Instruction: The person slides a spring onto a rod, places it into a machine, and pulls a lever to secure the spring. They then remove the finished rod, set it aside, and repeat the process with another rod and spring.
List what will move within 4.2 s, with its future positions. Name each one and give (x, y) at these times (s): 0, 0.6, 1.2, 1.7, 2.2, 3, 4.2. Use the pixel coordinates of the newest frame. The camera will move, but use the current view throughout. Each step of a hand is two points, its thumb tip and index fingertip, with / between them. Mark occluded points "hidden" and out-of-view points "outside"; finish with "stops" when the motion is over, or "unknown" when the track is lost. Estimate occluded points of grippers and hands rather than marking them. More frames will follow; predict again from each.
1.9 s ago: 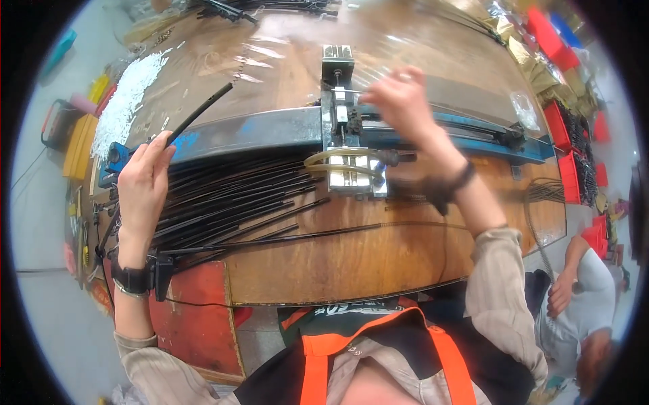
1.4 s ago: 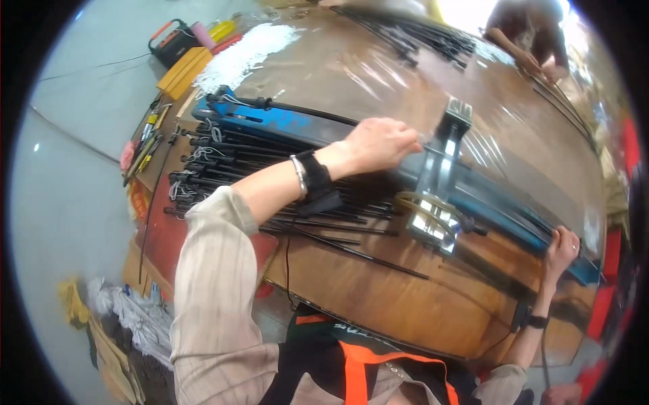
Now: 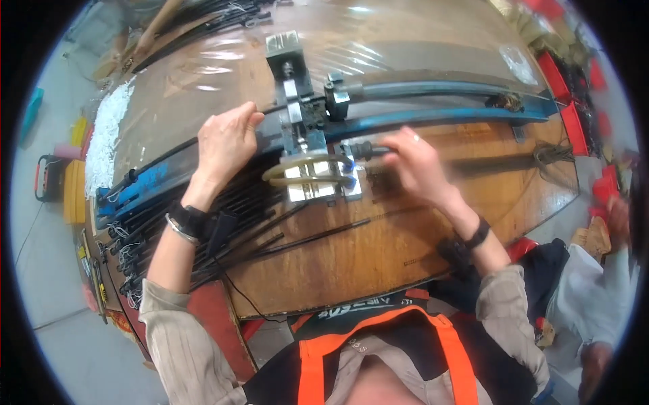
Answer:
black rod with end fitting: (197, 139) (194, 75) stops
black rod with end fitting: (264, 252) (264, 252) (276, 234) (101, 170) (136, 184) (166, 149) (191, 140)
long thin coil spring: (431, 208) (431, 208) (447, 209) (323, 40) (327, 57) (394, 79) (417, 86)
left hand: (256, 112)/(249, 116) (254, 192)/(251, 184) (293, 248)/(300, 228) (94, 203)/(84, 185) (133, 194)/(127, 180) (262, 106)/(251, 112) (255, 108)/(247, 116)
right hand: (382, 147)/(378, 133) (420, 240)/(417, 236) (380, 201)/(377, 184) (312, 79)/(305, 70) (288, 83)/(288, 84) (479, 79)/(480, 76) (397, 143)/(390, 128)

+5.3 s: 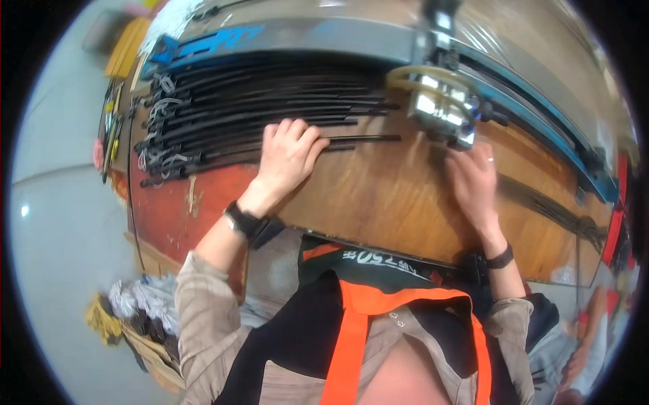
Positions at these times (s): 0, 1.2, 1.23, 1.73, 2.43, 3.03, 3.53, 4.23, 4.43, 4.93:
black rod with end fitting: (279, 144) (303, 145) (305, 143) (395, 50) (402, 83) (400, 87) (368, 94) (349, 86) (340, 92) (305, 96)
long thin coil spring: (512, 187) (526, 206) (526, 206) (560, 194) (569, 213) (556, 205) (538, 192) (552, 196) (543, 201) (523, 199)
left hand: (320, 138)/(316, 135) (375, 163)/(397, 150) (378, 162)/(401, 151) (479, 95)/(504, 97) (498, 135)/(523, 138) (495, 134)/(521, 136) (463, 135)/(495, 133) (442, 123)/(479, 118) (430, 134)/(469, 128) (381, 122)/(419, 109)
right hand: (445, 160)/(446, 152) (456, 182)/(465, 167) (454, 181)/(464, 167) (547, 166)/(556, 159) (579, 195)/(575, 203) (560, 188)/(558, 197) (538, 166)/(540, 162) (550, 173)/(549, 185) (534, 184)/(534, 194) (505, 198)/(507, 189)

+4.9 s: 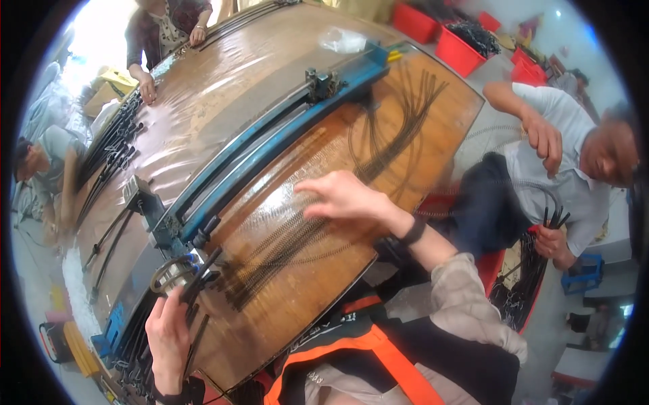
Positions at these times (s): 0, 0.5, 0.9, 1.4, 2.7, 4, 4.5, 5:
black rod with end fitting: (172, 309) (177, 325) (183, 331) (161, 344) (149, 360) (111, 324) (115, 294) (119, 293)
long thin coil spring: (319, 200) (319, 232) (320, 254) (298, 212) (242, 220) (210, 157) (241, 147) (226, 157)
left hand: (183, 307)/(181, 285) (188, 323)/(188, 304) (187, 328)/(186, 310) (168, 325)/(162, 314) (152, 342)/(144, 330) (118, 319)/(112, 309) (151, 241)/(148, 244) (152, 242)/(151, 243)
right hand: (304, 225)/(301, 216) (256, 259)/(255, 251) (244, 279)/(233, 261) (286, 207)/(277, 187) (245, 219)/(225, 216) (246, 126)/(238, 131) (296, 97)/(296, 95) (285, 115)/(272, 108)

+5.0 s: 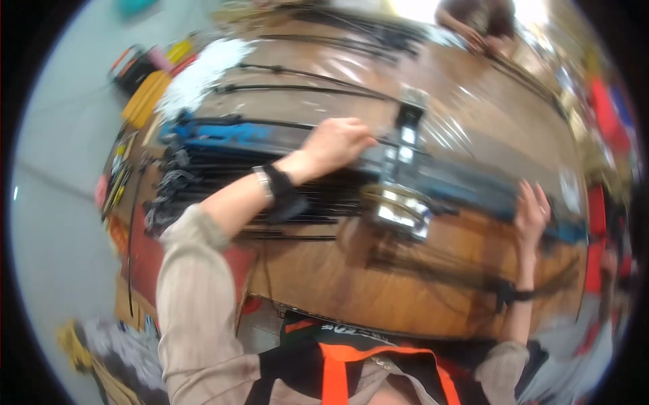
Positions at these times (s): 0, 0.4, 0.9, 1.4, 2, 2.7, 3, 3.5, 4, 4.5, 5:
black rod with end fitting: (284, 124) (300, 123) (308, 121) hidden hidden hidden hidden hidden hidden (333, 65) (333, 65)
black rod with end fitting: (253, 237) (253, 237) (253, 237) (253, 237) (294, 258) (340, 236) (375, 210) (426, 200) (391, 186) (267, 81) (223, 139)
long thin coil spring: hidden hidden hidden hidden (460, 284) (473, 302) (492, 290) (517, 289) (514, 280) (466, 151) (432, 108)
left hand: (375, 142)/(367, 139) (369, 137)/(361, 136) (370, 135)/(362, 133) (319, 167)/(318, 157) (348, 263)/(347, 256) (381, 256)/(395, 245) (411, 228)/(443, 222) (448, 217)/(480, 217) (414, 196)/(442, 194) (293, 96)/(304, 79) (231, 140)/(238, 121)
right hand: (523, 201)/(524, 188) (469, 220)/(471, 206) (446, 214)/(448, 201) (433, 242)/(439, 240) (398, 270)/(397, 261) (418, 267)/(429, 242) (457, 257)/(473, 231) (500, 245)/(518, 230) (479, 253)/(493, 234) (487, 216)/(492, 207) (390, 133)/(393, 126)

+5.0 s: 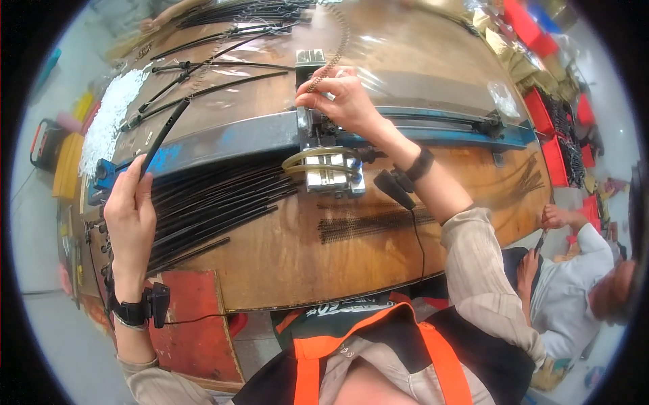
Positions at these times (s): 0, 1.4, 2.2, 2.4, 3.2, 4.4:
black rod with end fitting: (139, 177) (190, 134) (231, 124) (234, 122) hidden hidden
black rod with end fitting: (177, 260) hidden hidden hidden (176, 265) (334, 226)
long thin coil spring: (330, 63) (397, 113) (416, 118) hidden hidden hidden
long thin coil spring: hidden hidden hidden hidden (422, 219) (453, 235)
left hand: (143, 175)/(142, 154) (300, 114)/(287, 117) (282, 114)/(273, 118) (288, 113)/(278, 115) (225, 241)/(216, 245) (354, 220)/(352, 213)
right hand: (294, 103)/(295, 95) (468, 122)/(467, 111) (385, 164)/(383, 150) (381, 164)/(380, 152) (379, 230)/(372, 226) (374, 220)/(377, 197)

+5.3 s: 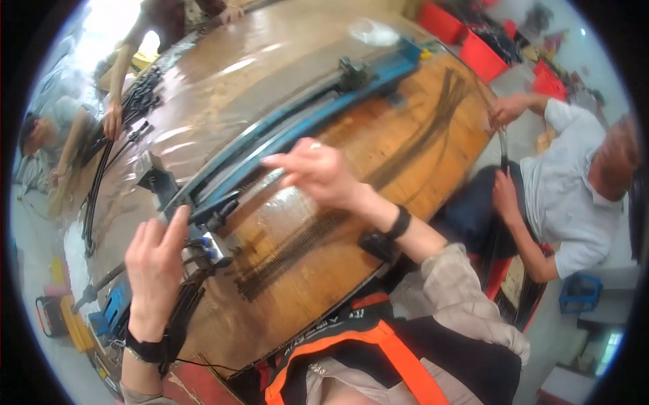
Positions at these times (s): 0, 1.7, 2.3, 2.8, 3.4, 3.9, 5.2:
black rod with end fitting: (147, 251) (109, 309) (124, 280) (113, 290) (118, 284) (121, 278) (115, 251)
long thin coil spring: (319, 162) (170, 187) (277, 126) (261, 130) (268, 127) (256, 144) hidden
left hand: (173, 235)/(187, 204) (113, 303)/(105, 292) (155, 241)/(155, 231) (158, 225)/(155, 231) (170, 219)/(167, 218) (171, 219)/(168, 221) (153, 265)/(144, 261)
right hand: (286, 181)/(273, 162) (154, 227)/(154, 219) (338, 85)/(336, 83) (332, 84)/(332, 80) (332, 87)/(333, 83) (319, 110)/(306, 99) (286, 296)/(275, 290)

